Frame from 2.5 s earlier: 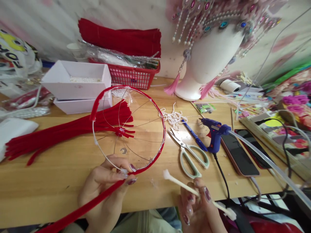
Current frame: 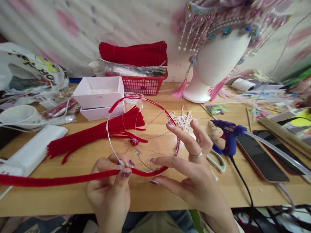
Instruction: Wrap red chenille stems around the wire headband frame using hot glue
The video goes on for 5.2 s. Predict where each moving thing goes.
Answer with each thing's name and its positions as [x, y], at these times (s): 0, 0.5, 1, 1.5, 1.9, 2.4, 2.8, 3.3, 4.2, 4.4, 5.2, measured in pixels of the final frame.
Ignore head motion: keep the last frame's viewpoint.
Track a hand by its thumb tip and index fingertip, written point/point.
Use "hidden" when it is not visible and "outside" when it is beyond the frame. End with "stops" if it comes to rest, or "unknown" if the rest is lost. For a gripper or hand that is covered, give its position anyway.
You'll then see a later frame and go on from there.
round wire headband frame: [142, 136] [142, 136] [142, 136] [143, 136] [145, 137] [146, 138] [145, 138] [147, 136] [150, 139] [137, 138] [135, 139]
long red chenille stem: [102, 175] [106, 176] [113, 175] [107, 173] [116, 173] [114, 174] [112, 175] [113, 173] [111, 179] [85, 163] [79, 167]
left hand: [130, 165]/[120, 173] [134, 164]/[119, 177] [135, 164]/[117, 181] [135, 163]/[115, 180] [144, 162]/[123, 180] [141, 163]/[119, 180] [137, 168]/[120, 178] [142, 165]/[121, 178] [136, 172]/[120, 180] [112, 153]/[97, 169] [107, 163]/[99, 174]
right hand: [154, 170]/[155, 163] [155, 167]/[158, 167] [154, 170]/[159, 170] [149, 179]/[157, 167] [146, 179]/[155, 165] [165, 167]/[160, 169] [162, 168]/[159, 173] [165, 156]/[166, 165] [190, 175]/[190, 190] [209, 164]/[214, 182] [205, 145]/[201, 147]

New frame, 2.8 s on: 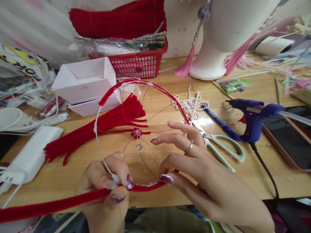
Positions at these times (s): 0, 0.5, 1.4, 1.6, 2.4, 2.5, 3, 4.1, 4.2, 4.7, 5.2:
round wire headband frame: [141, 135] [141, 135] [146, 138] [129, 138] [128, 139] [128, 139] [130, 141] [134, 140] [133, 140] [133, 141] [132, 143]
long red chenille stem: [96, 195] [93, 196] [94, 200] [57, 184] [52, 187] [53, 188] [59, 193] [69, 190] [68, 190] [67, 191] [65, 197]
left hand: [127, 183]/[111, 191] [133, 183]/[111, 192] [127, 189]/[112, 193] [88, 169]/[84, 181] [86, 180]/[88, 185] [90, 178]/[89, 183] [95, 187]/[92, 186] [102, 185]/[98, 181] [100, 185]/[98, 181] [98, 185]/[97, 181] [100, 183]/[95, 183]
right hand: [166, 170]/[162, 176] [168, 159]/[170, 171] [203, 183]/[204, 200] [229, 161]/[234, 182] [223, 138]/[216, 139] [220, 138]/[214, 137] [258, 145]/[239, 172] [260, 149]/[240, 187] [259, 144]/[240, 182] [272, 141]/[258, 128] [286, 157]/[261, 158]

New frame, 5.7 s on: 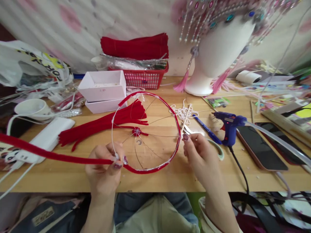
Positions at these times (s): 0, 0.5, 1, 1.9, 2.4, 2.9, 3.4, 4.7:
round wire headband frame: [145, 132] [142, 131] [153, 136] [183, 163] [161, 145] [155, 141] [126, 125] [172, 160]
long red chenille stem: [97, 162] [98, 163] [96, 140] [108, 144] [117, 150] [121, 147] [55, 137] [103, 138]
left hand: [127, 160]/[114, 164] [122, 160]/[109, 167] [96, 126]/[98, 137] [108, 131]/[108, 135] [139, 147]/[130, 148] [144, 148]/[135, 151] [87, 134]/[85, 138] [125, 128]/[122, 131]
right hand: [186, 136]/[185, 145] [198, 132]/[198, 155] [213, 170]/[192, 125] [230, 148]/[228, 127] [167, 172]/[161, 165] [208, 142]/[199, 156] [234, 125]/[225, 151] [220, 130]/[209, 135]

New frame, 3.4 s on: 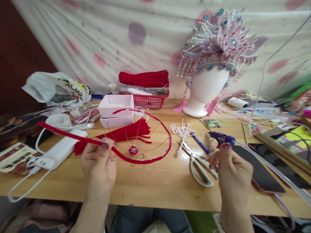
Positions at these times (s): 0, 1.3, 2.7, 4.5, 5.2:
round wire headband frame: [138, 137] [171, 169] [164, 176] [151, 188] [149, 188]
long red chenille stem: [95, 142] [117, 147] [127, 164] [121, 168] [119, 172]
glue-tipped wooden stick: [184, 138] [184, 138] [184, 138] [203, 159] [190, 162]
left hand: [116, 141]/[108, 145] [135, 140]/[131, 143] [142, 149]/[144, 144] [146, 156]/[149, 154] [146, 156]/[149, 154]
right hand: [218, 143]/[216, 165] [206, 145]/[200, 149] [198, 151]/[194, 157] [238, 144]/[225, 155] [214, 168]/[208, 166]

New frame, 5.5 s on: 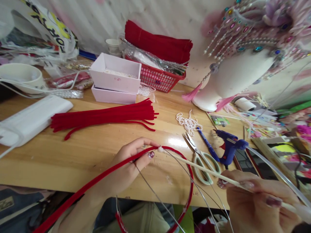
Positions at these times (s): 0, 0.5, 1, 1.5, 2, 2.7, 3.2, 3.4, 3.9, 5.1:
round wire headband frame: [155, 191] [153, 192] [153, 192] [153, 194] [153, 194] [152, 196] [151, 195] [152, 196] [158, 193] [160, 163]
long red chenille stem: [117, 166] [116, 168] [114, 168] [113, 170] [113, 169] [113, 170] [112, 168] [113, 167] [126, 160] [102, 155]
glue-tipped wooden stick: [228, 180] [225, 179] [217, 175] [214, 172] [214, 172] [215, 174] [223, 176] [225, 176] [273, 157] [174, 122]
left hand: [154, 152]/[157, 148] [154, 151]/[157, 146] [155, 153]/[156, 149] [152, 158]/[155, 151] [153, 158]/[155, 151] [155, 157]/[157, 150] [153, 157]/[155, 149] [154, 157]/[155, 151] [153, 155]/[151, 149] [144, 139]/[136, 129]
right hand: [261, 191]/[250, 187] [256, 188]/[245, 185] [250, 182]/[237, 179] [242, 176]/[231, 175] [240, 177]/[232, 175] [238, 174]/[231, 177] [248, 175]/[238, 178] [250, 175]/[237, 177] outside/[288, 181] [264, 200]/[227, 170]

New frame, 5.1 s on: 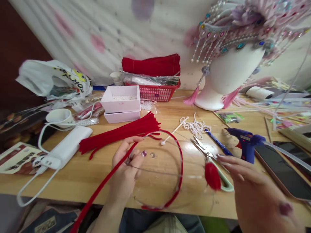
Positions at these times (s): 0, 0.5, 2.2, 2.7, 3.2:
round wire headband frame: [165, 171] [180, 155] [184, 147] [187, 150] [186, 147]
long red chenille stem: [116, 168] [144, 190] [191, 199] [190, 201] [171, 197]
left hand: [147, 150]/[141, 143] [164, 158]/[150, 147] [201, 191]/[186, 167] [207, 208]/[183, 158] [179, 198]/[170, 153]
right hand: [269, 198]/[228, 170] [182, 191]/[175, 183] unknown

